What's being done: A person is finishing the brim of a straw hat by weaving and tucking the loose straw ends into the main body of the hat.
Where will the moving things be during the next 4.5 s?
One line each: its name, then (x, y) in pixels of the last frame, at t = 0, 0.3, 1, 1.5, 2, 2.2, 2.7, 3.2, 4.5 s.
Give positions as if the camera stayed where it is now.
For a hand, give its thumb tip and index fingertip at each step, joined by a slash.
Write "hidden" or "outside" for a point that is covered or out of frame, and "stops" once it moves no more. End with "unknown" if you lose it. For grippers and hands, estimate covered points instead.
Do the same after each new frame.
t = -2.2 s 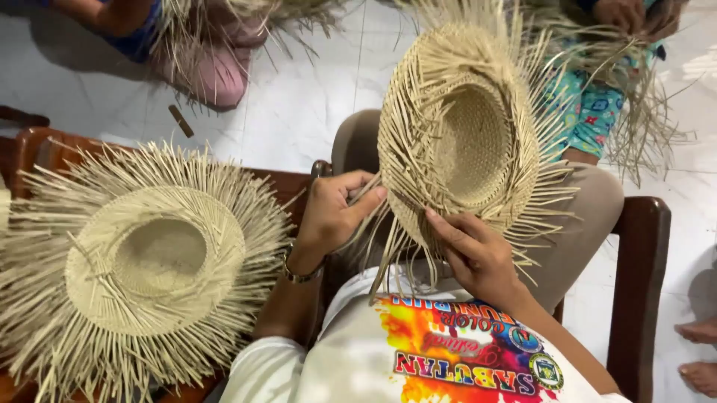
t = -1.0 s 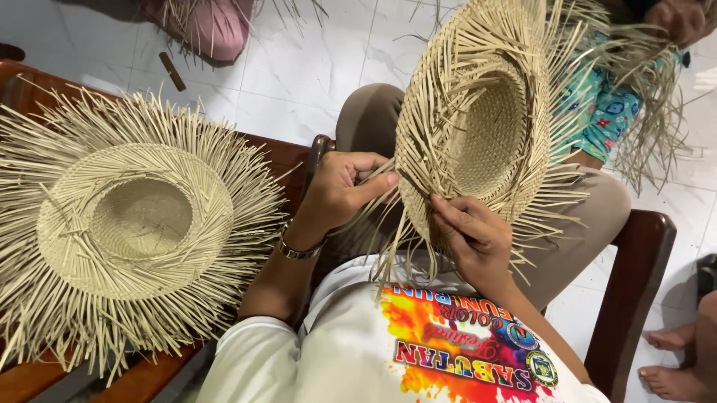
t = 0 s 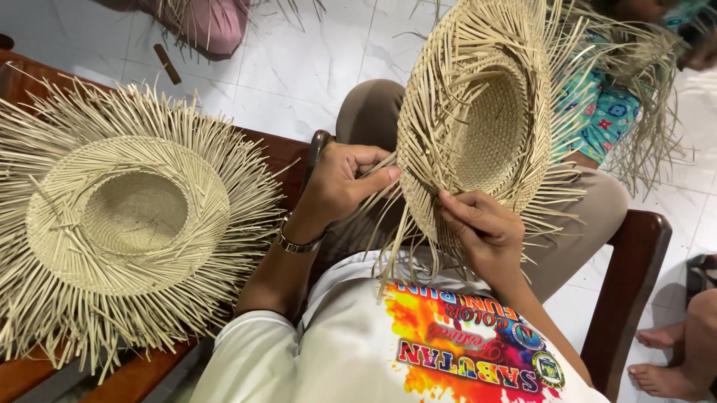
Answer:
left hand: (390, 170)/(399, 172) (388, 167)/(396, 169) (389, 173)/(397, 177) (393, 168)/(404, 171) (397, 171)/(405, 177) (401, 174)/(408, 180) (394, 167)/(410, 174) (378, 207)/(384, 216) (395, 161)/(395, 161)
right hand: (442, 211)/(440, 196) (445, 207)/(439, 197) (437, 208)/(434, 195) (435, 208)/(435, 194) (433, 206)/(435, 188) (435, 201)/(436, 186) (431, 205)/(433, 187) (425, 210)/(428, 191) (430, 205)/(431, 191)

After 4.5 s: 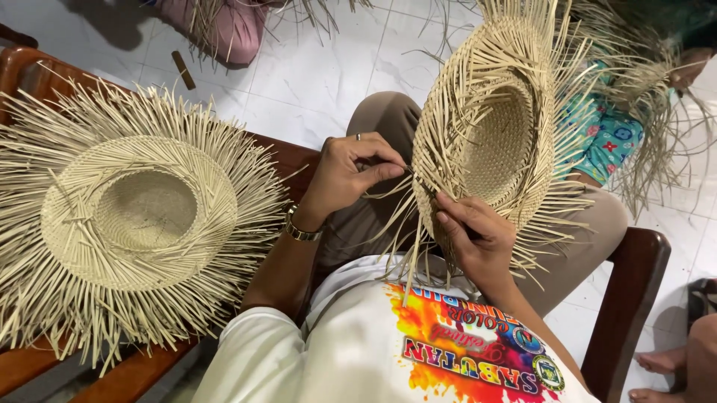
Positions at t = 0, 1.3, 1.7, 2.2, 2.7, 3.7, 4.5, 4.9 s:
woven straw hat with partly tucked brim: (485, 137) (491, 136) (495, 137) (502, 143) (506, 146) (498, 138) (495, 160) (495, 179)
small wooden-handled weaving needle: (432, 194) (437, 197) (445, 211) (462, 224) (465, 230) (493, 251) (459, 208) (457, 214)
left hand: (406, 166)/(406, 167) (416, 176)/(419, 173) (420, 174)/(420, 170) (427, 182)/(426, 186) (432, 187)/(429, 184) (409, 175)/(404, 162) (408, 172)/(405, 161) (409, 168)/(415, 165)
right hand: (437, 211)/(439, 197) (441, 211)/(444, 202) (444, 226)/(446, 208) (464, 231)/(456, 218) (461, 240)/(460, 225) (483, 255)/(486, 234) (442, 211)/(458, 214) (440, 217)/(455, 227)

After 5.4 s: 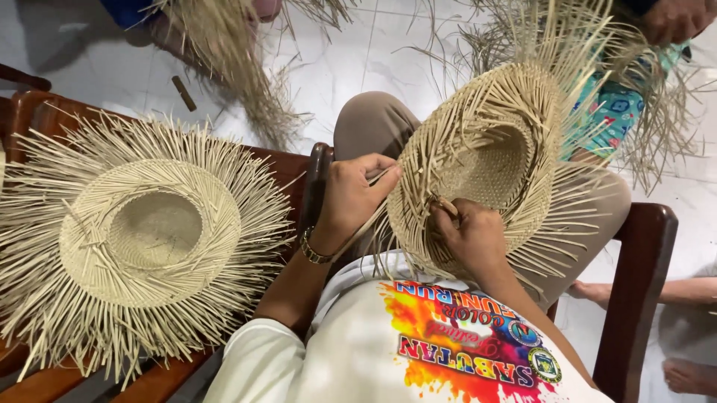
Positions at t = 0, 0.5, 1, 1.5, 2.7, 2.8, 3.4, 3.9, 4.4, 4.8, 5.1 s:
small wooden-handled weaving needle: (446, 206) (452, 202) (450, 197) (449, 204) (428, 207) (438, 201) (422, 199) (419, 197) (418, 196) (422, 195) (415, 194)
left hand: (398, 169)/(401, 168) (435, 195)/(433, 132) (456, 147)/(459, 94) (421, 174)/(423, 128) (393, 175)/(398, 173) (391, 177)/(394, 174) (389, 174)/(394, 170) stops
right hand: (436, 213)/(448, 221) (439, 211)/(449, 221) (440, 199)/(451, 204) (436, 206)/(448, 219) (412, 212)/(422, 215) (418, 200)/(437, 223) (430, 229)/(422, 202) (430, 225)/(419, 201) stops

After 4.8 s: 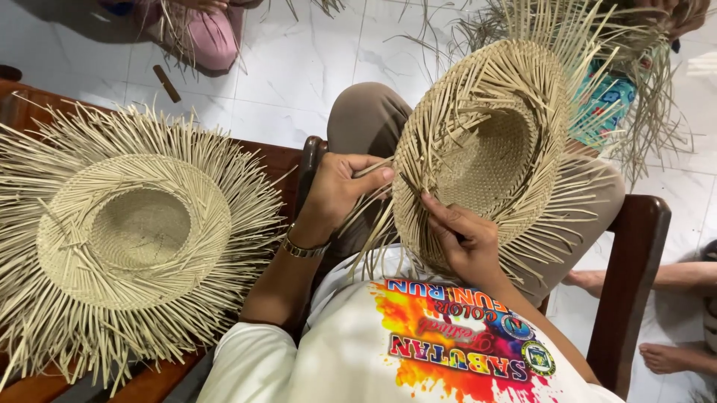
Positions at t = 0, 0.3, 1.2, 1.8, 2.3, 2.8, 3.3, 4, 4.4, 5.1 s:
small wooden-handled weaving needle: (422, 193) (416, 191) (419, 189) (420, 188) (419, 190) (421, 188) (418, 189) (417, 188) (419, 181) (420, 178)
left hand: (395, 171)/(397, 164) (392, 168)/(394, 164) (393, 163)/(396, 158) (394, 163)/(396, 161) (395, 164)/(397, 159) (396, 168)/(399, 163) (393, 170)/(398, 168) (391, 161)/(397, 162) (400, 167)/(406, 170) (391, 178)/(392, 190)
right hand: (430, 218)/(422, 197) (432, 218)/(422, 198) (433, 217)/(423, 193) (430, 214)/(422, 188) (432, 219)/(426, 197) (436, 217)/(427, 196) (436, 218)/(425, 198) (427, 213)/(419, 192) (425, 204)/(418, 183) (426, 207)/(420, 183)

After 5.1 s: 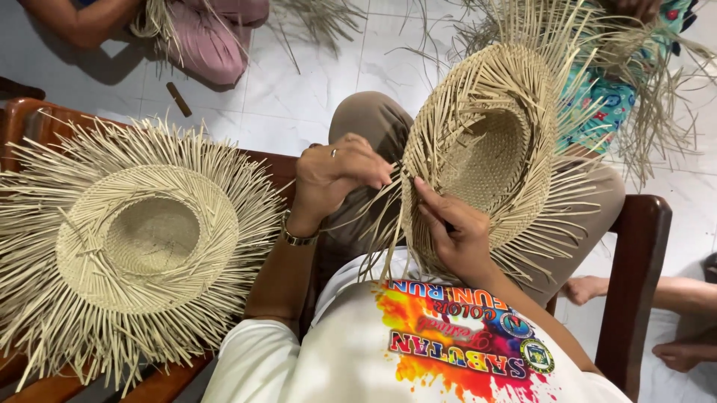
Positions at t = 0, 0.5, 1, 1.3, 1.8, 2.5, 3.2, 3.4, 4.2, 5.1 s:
small wooden-handled weaving needle: (413, 179) (410, 181) (414, 181) (412, 181) (413, 180) (413, 179) (413, 185) (416, 189) (434, 223) (439, 238)
left hand: (383, 178)/(385, 190) (399, 160)/(395, 157) (398, 157)/(390, 148) (397, 158)/(389, 147) (397, 156)/(389, 147) (394, 154)/(392, 153) (405, 173)/(404, 170) (400, 169)/(404, 169) (397, 164)/(402, 162) (395, 163)/(400, 163)
right hand: (420, 207)/(413, 184) (417, 206)/(410, 183) (421, 208)/(416, 185) (421, 207)/(413, 184) (421, 206)/(414, 183) (421, 205)/(413, 181) (423, 211)/(416, 192) (430, 216)/(419, 196) (451, 230)/(430, 212) (450, 236)/(426, 237)

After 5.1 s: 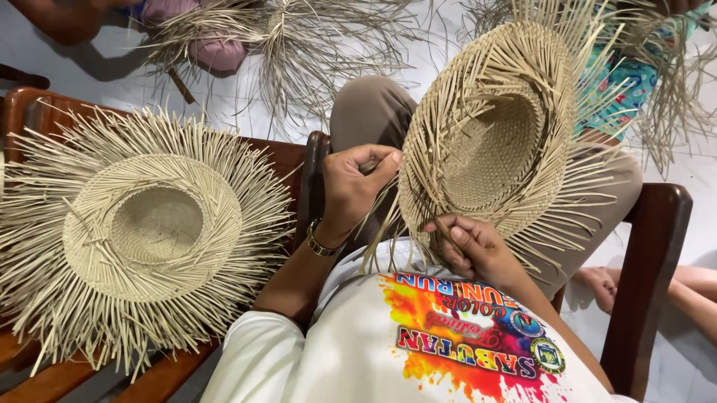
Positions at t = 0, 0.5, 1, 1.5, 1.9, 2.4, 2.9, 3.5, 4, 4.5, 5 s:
small wooden-handled weaving needle: (444, 232) (441, 228) (441, 227) (463, 210) (458, 202) (454, 180) (439, 185) (449, 184) (442, 194) (428, 190) (427, 189)
left hand: (397, 154)/(402, 154) (399, 154)/(402, 151) (402, 163)/(407, 165) (400, 168)/(405, 174) (403, 162)/(416, 165) (396, 172)/(407, 173) (400, 156)/(405, 155) (404, 174)/(406, 175) stops
right hand: (454, 229)/(429, 230) (439, 235)/(427, 224) (435, 235)/(433, 220) (466, 199)/(472, 192) (435, 216)/(439, 201) (423, 179)/(432, 193) (415, 188)/(422, 201) (419, 187)/(442, 209) (448, 214)/(440, 196) (442, 221)/(433, 199) (436, 215)/(425, 194)

